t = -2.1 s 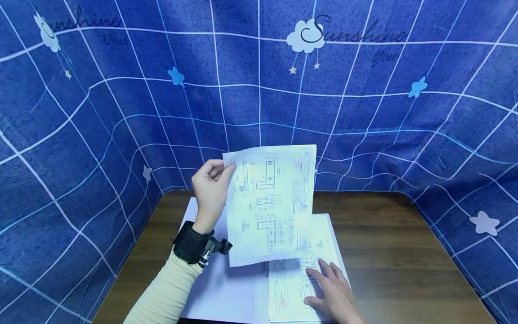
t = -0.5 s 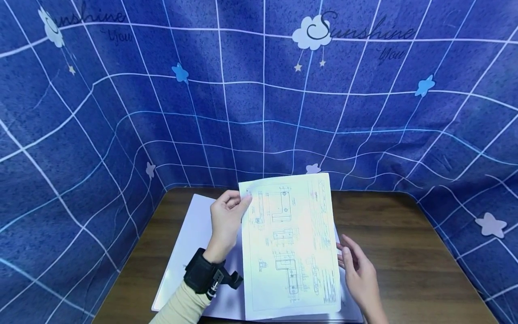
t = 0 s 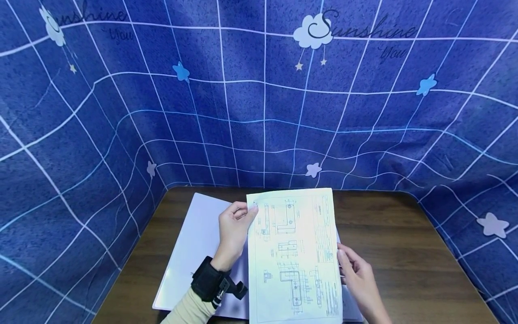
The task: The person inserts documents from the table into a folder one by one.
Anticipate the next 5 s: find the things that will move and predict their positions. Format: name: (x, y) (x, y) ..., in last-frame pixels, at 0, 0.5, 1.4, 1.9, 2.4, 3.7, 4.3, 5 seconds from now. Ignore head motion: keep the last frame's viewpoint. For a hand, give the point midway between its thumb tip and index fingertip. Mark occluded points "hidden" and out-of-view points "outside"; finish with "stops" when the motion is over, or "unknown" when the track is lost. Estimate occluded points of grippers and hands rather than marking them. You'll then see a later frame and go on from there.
white sheet with technical drawings: (293, 256) (294, 259) (305, 255) (328, 255) (337, 257) (309, 258) (306, 261) (306, 262)
left hand: (250, 207) (253, 212) (257, 222) (267, 269) (269, 287) (267, 289) (267, 292) (267, 293)
right hand: (330, 247) (321, 259) (330, 256) (352, 254) (361, 260) (332, 255) (328, 259) (334, 256)

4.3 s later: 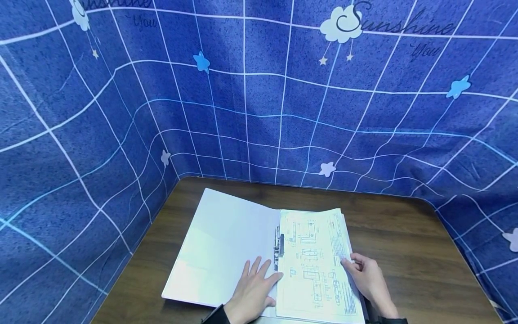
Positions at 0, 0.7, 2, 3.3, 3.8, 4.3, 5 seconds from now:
left hand: (275, 289) (275, 290) (275, 287) (274, 229) (274, 229) (274, 245) (273, 264)
right hand: (339, 261) (345, 259) (315, 281) stops

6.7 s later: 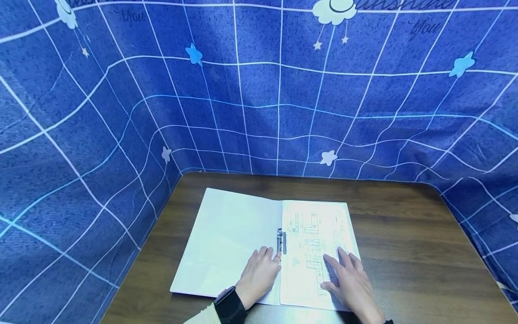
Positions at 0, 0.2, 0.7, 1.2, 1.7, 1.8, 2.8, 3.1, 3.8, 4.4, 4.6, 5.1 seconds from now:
pale lavender folder with metal clip: (271, 247) (271, 247) (271, 247) (271, 247) (271, 247) (271, 247) (272, 248) (274, 247) (286, 249) (313, 239) (318, 241) (324, 247)
left hand: (274, 259) (274, 259) (275, 261) (275, 263) (252, 242) (239, 233) (200, 221) (208, 214) (251, 203) (300, 237) (307, 245) (316, 258)
right hand: (318, 271) (318, 271) (318, 271) (318, 271) (318, 271) (318, 271) (319, 272) (319, 272) (319, 272) (324, 271) (336, 272) (371, 249)

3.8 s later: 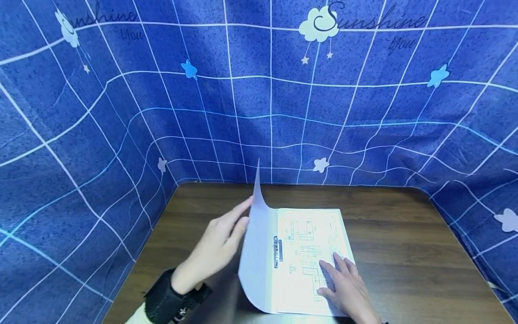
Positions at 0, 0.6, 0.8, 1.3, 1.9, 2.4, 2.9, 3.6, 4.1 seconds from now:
pale lavender folder with metal clip: (279, 252) (307, 243) (312, 246) (318, 251) (314, 255) (311, 256) stops
left hand: (245, 208) (294, 241) (301, 249) (311, 262) (312, 269) (309, 269) (308, 271) (274, 216) (246, 204)
right hand: (314, 277) (319, 276) (331, 276) (364, 252) (333, 249) (317, 261) (316, 264) stops

